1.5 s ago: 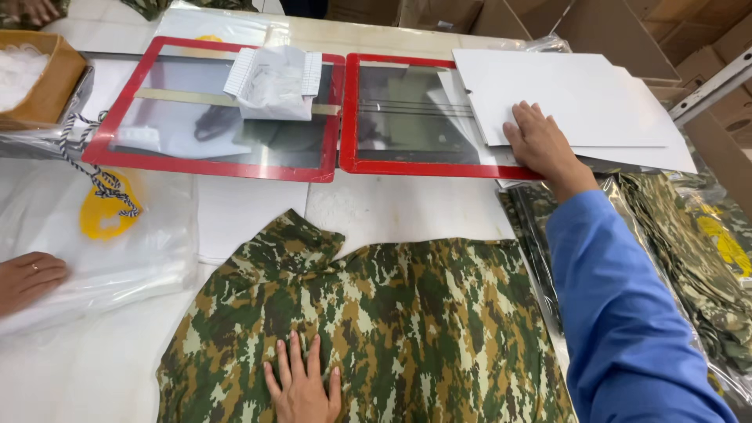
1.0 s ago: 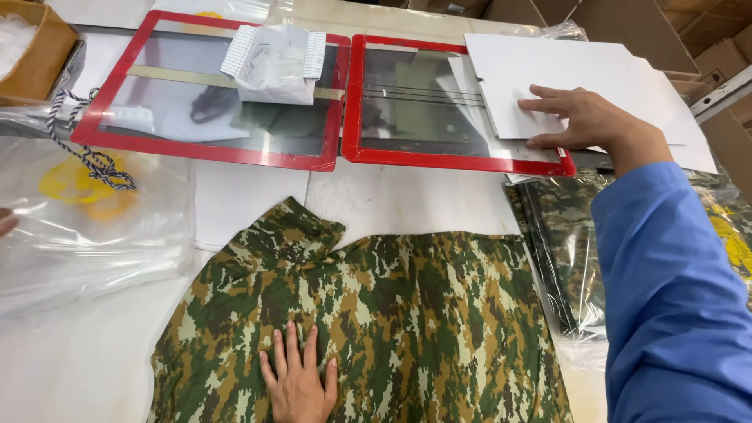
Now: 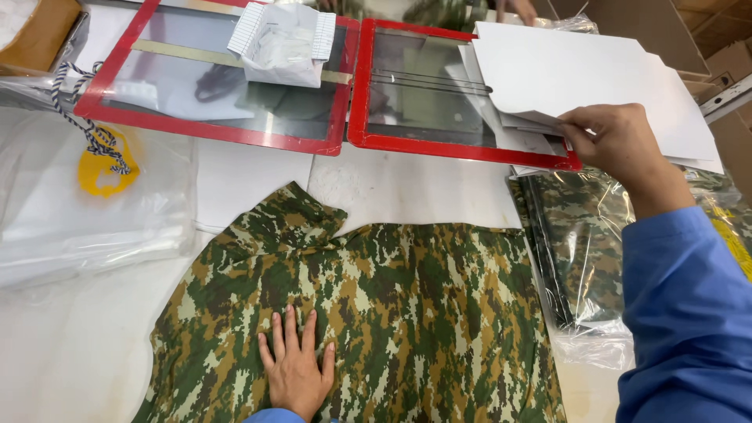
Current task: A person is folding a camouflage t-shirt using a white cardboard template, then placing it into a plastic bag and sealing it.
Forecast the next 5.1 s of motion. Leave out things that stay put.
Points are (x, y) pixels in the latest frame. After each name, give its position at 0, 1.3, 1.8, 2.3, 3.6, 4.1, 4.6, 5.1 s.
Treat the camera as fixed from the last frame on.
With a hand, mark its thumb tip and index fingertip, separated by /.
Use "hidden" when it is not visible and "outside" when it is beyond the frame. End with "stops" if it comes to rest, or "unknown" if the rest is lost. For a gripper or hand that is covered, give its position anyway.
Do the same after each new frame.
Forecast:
white cardboard template: (570, 80) (575, 93) (578, 78) (399, 408) (383, 369) (297, 351) (296, 345) (275, 364)
left hand: (334, 350)/(313, 318) (335, 351)/(315, 319) (334, 352)/(315, 320) (257, 414)/(287, 361) (124, 356)/(118, 330) outside outside (219, 392)/(202, 367)
right hand: (564, 133)/(561, 129) (549, 172)/(550, 141) (586, 128)/(574, 133) (577, 419)/(546, 388) (454, 372)/(455, 345) (367, 344)/(371, 322) (364, 337)/(371, 316) (360, 336)/(368, 316)

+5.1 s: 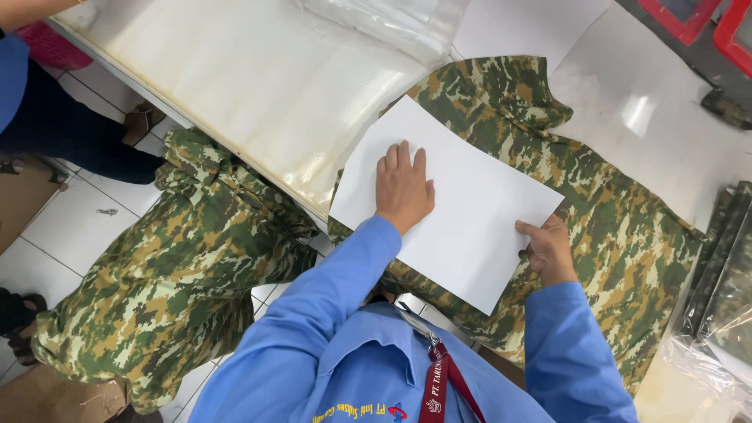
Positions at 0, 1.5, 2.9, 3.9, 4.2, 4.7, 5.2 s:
camouflage t-shirt: (552, 217) (564, 220) (528, 247) (526, 250) (520, 256) (517, 260) (495, 264)
white cardboard template: (447, 202) (413, 228) stops
left hand: (429, 188)/(423, 161) (428, 189)/(421, 146) (408, 188)/(422, 184) (400, 178)/(415, 186) (403, 185)/(403, 183) (349, 200)/(318, 163) (341, 304)/(339, 295)
right hand: (516, 227)/(529, 217) (446, 220)/(443, 219) (692, 354)/(680, 344) (430, 249)/(437, 213) (432, 271)/(424, 266) (625, 412)/outside outside/(593, 422)

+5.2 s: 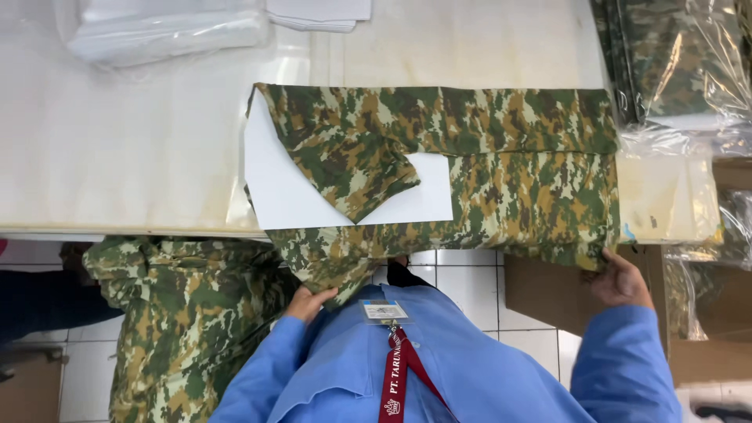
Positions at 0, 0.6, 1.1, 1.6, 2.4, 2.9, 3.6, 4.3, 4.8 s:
camouflage t-shirt: (441, 176) (445, 154) (443, 136) (427, 135) (431, 135) (442, 133) (449, 127) (419, 129) (412, 135)
small clear plastic clip: hidden hidden hidden hidden hidden hidden (405, 8) (306, 138) (285, 146)
left hand: (338, 295)/(334, 289) (350, 181)/(352, 161) (326, 157)/(301, 121) (311, 148)/(283, 109) (294, 166)/(294, 154) (298, 165)/(296, 160) (299, 164)/(256, 138) (298, 164)/(244, 142) (296, 167)/(237, 145)
right hand: (611, 253)/(599, 246) (627, 160)/(631, 155) (360, 103)/(346, 91) (334, 116)/(329, 106) (314, 149)/(312, 151) (306, 141)/(306, 143) (403, 13)/(407, 7) (315, 135)/(304, 132) (289, 141)/(290, 141)

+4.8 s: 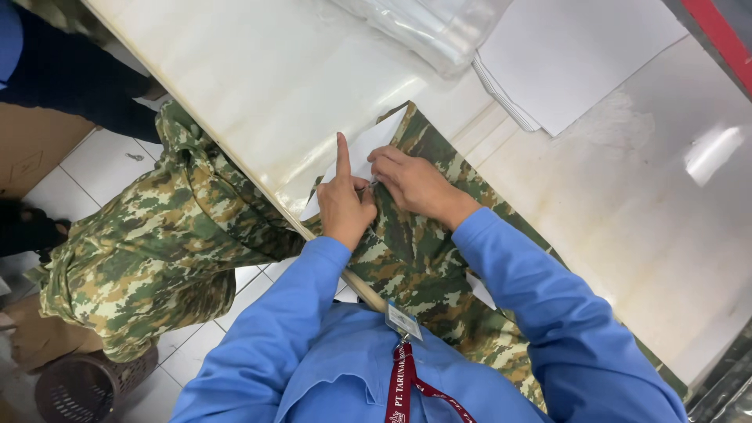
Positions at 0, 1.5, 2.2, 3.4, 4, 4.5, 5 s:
camouflage t-shirt: (482, 270) (513, 320) (469, 282) (465, 279) (468, 283) (468, 283) (499, 306)
left hand: (366, 200)/(337, 145) (400, 206)/(392, 163) (454, 218)/(445, 173) (439, 214)/(438, 174) (609, 391)/(627, 389) (664, 389)/(667, 386) (526, 303)/(542, 280)
right hand: (379, 183)/(379, 183) (512, 344)/(525, 327) outside outside outside outside outside

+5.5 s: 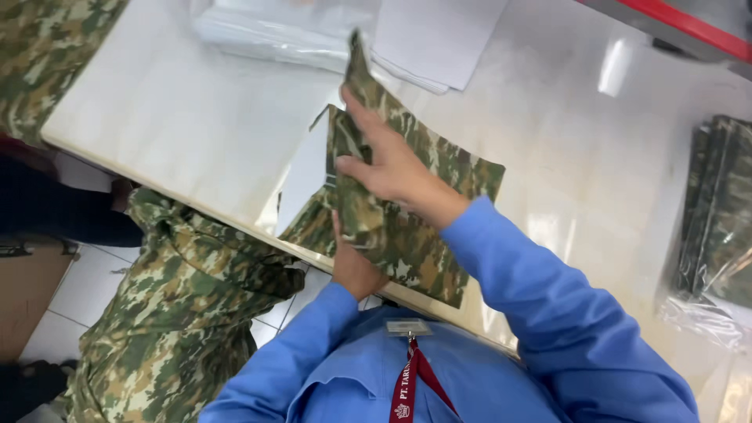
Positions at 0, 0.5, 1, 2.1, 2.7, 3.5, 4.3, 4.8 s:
camouflage t-shirt: (405, 206) (384, 200) (429, 215) (420, 225) (456, 219) (485, 261) (501, 223) (506, 215)
white cardboard template: (305, 174) (287, 182) (421, 114) (441, 120) hidden hidden (491, 317) hidden
left hand: (401, 261)/(396, 216) (376, 263)/(379, 221) (378, 231)/(399, 204) (413, 157)/(384, 120) (442, 309)/(436, 282) (405, 292)/(403, 261) (455, 259)/(458, 225) (317, 31)/(309, 33)
right hand: (342, 169)/(353, 99) (366, 146)/(366, 123) (481, 267)/(501, 244) (442, 162)/(474, 134) (439, 149)/(438, 130) (527, 275)/(571, 272) (498, 211)/(534, 187) (496, 211)/(533, 187)

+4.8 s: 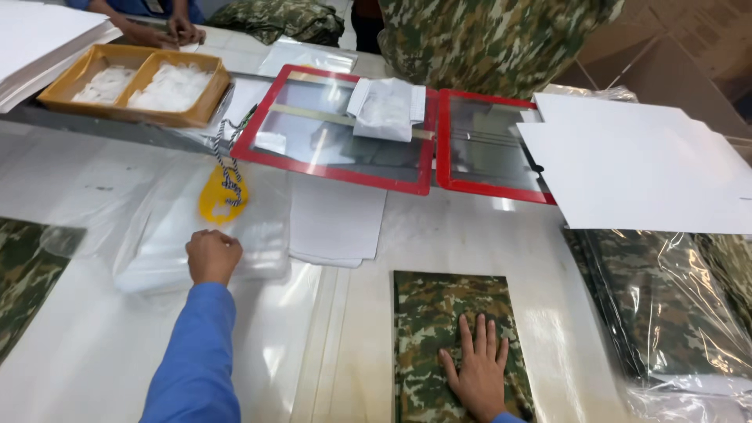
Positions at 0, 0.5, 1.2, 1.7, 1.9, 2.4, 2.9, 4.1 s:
clear plastic bag with yellow logo: (211, 223) (209, 218) (214, 216) (218, 228) (232, 261) (306, 346) (323, 377) (346, 371)
left hand: (234, 250)/(227, 252) (218, 256)/(208, 258) (158, 237)/(167, 242) (213, 260)/(216, 268) (277, 291)/(280, 296) (401, 402)/(389, 411) outside/(414, 403) (411, 378)/(409, 385)
right hand: (442, 357)/(464, 323) (437, 352)/(462, 317) (438, 351)/(463, 318) (442, 355)/(465, 321) (447, 356)/(463, 323) (437, 356)/(423, 357) (433, 376)/(439, 385) (430, 385)/(433, 401)

